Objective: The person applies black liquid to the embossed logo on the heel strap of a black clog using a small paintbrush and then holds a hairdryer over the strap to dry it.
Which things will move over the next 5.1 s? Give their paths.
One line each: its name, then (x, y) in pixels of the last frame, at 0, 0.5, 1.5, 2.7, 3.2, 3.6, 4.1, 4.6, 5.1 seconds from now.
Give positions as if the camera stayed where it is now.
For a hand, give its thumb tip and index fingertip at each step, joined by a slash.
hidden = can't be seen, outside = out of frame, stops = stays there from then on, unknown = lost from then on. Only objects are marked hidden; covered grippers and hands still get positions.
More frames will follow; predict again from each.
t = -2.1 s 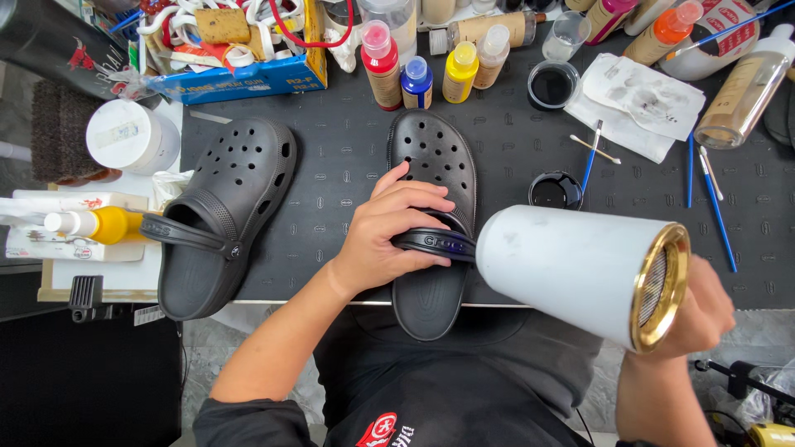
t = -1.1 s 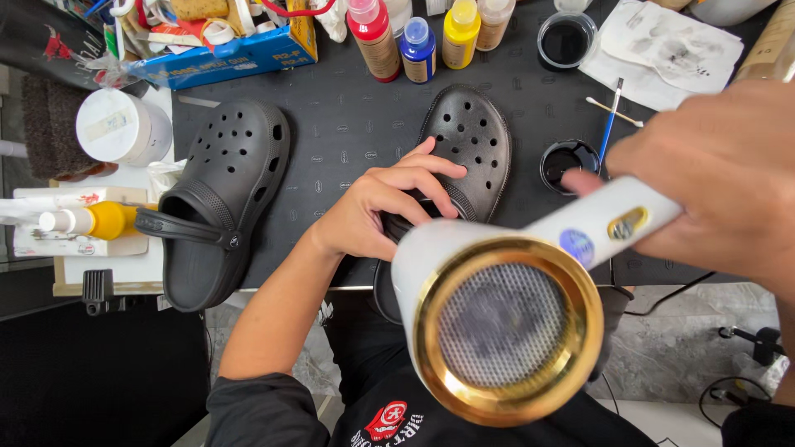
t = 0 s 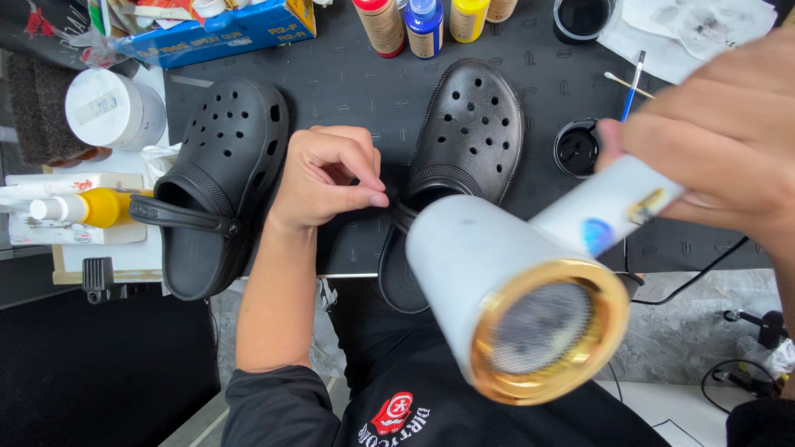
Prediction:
white and gold hair dryer: (522, 279) (576, 326) (576, 315) (576, 314) (492, 241) (447, 236) (399, 234) (590, 310) (587, 304)
black clog: (455, 180) (452, 181) (452, 181) (446, 181) (452, 167) (457, 160) (458, 138) (452, 177) (446, 181)
left hand: (385, 202)/(373, 188) (394, 200)/(367, 190) (367, 195)/(367, 196) (398, 236)/(404, 202) (395, 234)/(407, 204) (400, 226)/(397, 203) (379, 181)/(373, 172) (384, 230)/(385, 187) (400, 225)/(410, 182)
right hand: (606, 144)/(638, 146) (637, 181)/(669, 189) (636, 184)/(677, 191) (631, 189)/(674, 192) (581, 133)/(615, 124) (551, 145)/(580, 114) (547, 136)/(591, 112) (642, 169)/(681, 178) (640, 169)/(676, 177)

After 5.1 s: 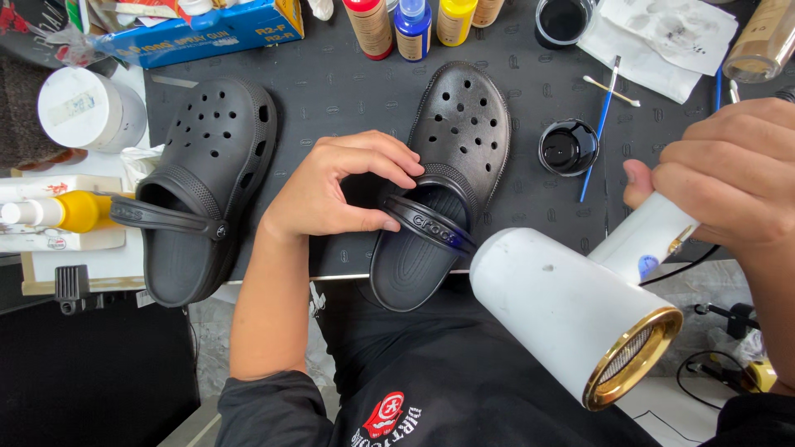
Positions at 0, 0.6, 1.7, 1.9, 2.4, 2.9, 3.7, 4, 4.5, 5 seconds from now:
white and gold hair dryer: (581, 305) (586, 299) (468, 171) (444, 178) (538, 220) (557, 234) (434, 179) (524, 217) (570, 272) (568, 279)
black clog: (442, 186) (435, 187) (416, 274) (417, 281) (437, 169) (434, 178) (452, 91) (452, 91) (424, 179) (425, 175)
left hand: (396, 231)/(406, 188) (405, 210)/(403, 183) (402, 222)/(408, 182) (402, 219)/(400, 183) (392, 230)/(398, 192) (393, 229)/(400, 190) (336, 150)/(336, 143) (348, 135)/(341, 142) (378, 196)/(379, 176) (403, 231)/(410, 180)
right hand: (627, 173)/(661, 180) (623, 159)/(653, 165) (562, 120)/(579, 108) (562, 126)/(569, 114) (606, 143)/(637, 128) (605, 150)/(634, 146) (531, 111)/(548, 105) (573, 128)/(607, 125) (612, 139)/(640, 148) (601, 143)/(626, 149)

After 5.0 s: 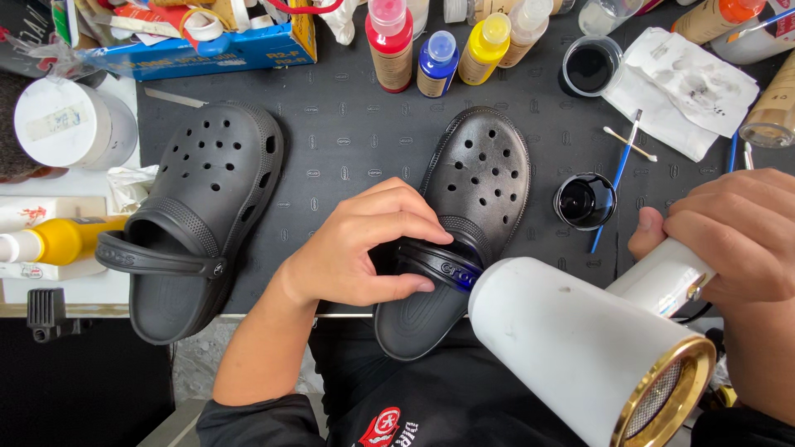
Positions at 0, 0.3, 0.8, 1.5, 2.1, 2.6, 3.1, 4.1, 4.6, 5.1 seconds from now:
white and gold hair dryer: (596, 348) (565, 309) (586, 326) (562, 397) (585, 393) (544, 422) (530, 421) (479, 416) (534, 390) (580, 328)
black clog: (456, 231) (460, 226) (476, 238) (474, 229) (478, 233) (470, 229) (472, 230) (458, 231) (460, 234) (467, 232)
left hand: (430, 288)/(443, 239) (429, 284)/(441, 242) (431, 305)/(445, 257) (435, 320)/(405, 307) (464, 345)/(457, 326) (438, 343)/(444, 323) (418, 302)/(392, 266) (363, 315)/(360, 308) (362, 318)/(360, 314) (371, 334)/(366, 322)
right hand: (639, 210)/(667, 222) (623, 206)/(652, 207) (653, 247)/(681, 258) (594, 314)/(608, 332) (603, 320)/(611, 335) (573, 324)/(587, 347) (564, 325)/(581, 344) (559, 328)/(575, 355) (589, 324)/(600, 342) (582, 332)/(605, 316)

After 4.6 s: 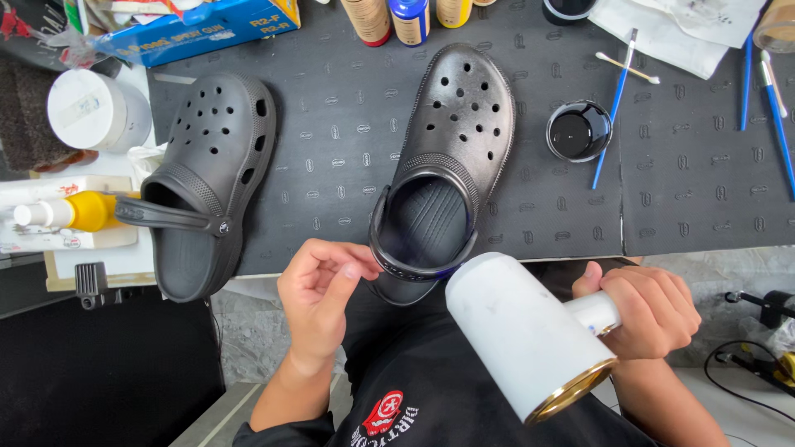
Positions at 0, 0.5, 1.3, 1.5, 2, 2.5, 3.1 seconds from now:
white and gold hair dryer: (534, 333) (588, 272) outside outside outside outside hidden
black clog: (442, 174) (443, 169) (457, 167) (459, 172) (466, 157) (447, 154) (446, 150)
small blue paintbrush: (614, 108) (614, 108) (614, 108) (614, 108) (614, 108) (620, 102) (673, 109)
left hand: (355, 263)/(353, 261) (361, 276)/(356, 266) (392, 285)/(381, 262) (397, 287)/(380, 258) (396, 269)/(372, 242) (375, 239)/(347, 219) (386, 242)/(361, 240)
right hand: (595, 265)/(606, 282) (593, 278)/(618, 259) outside outside outside (626, 82)/(647, 79) (677, 93)/(693, 94)

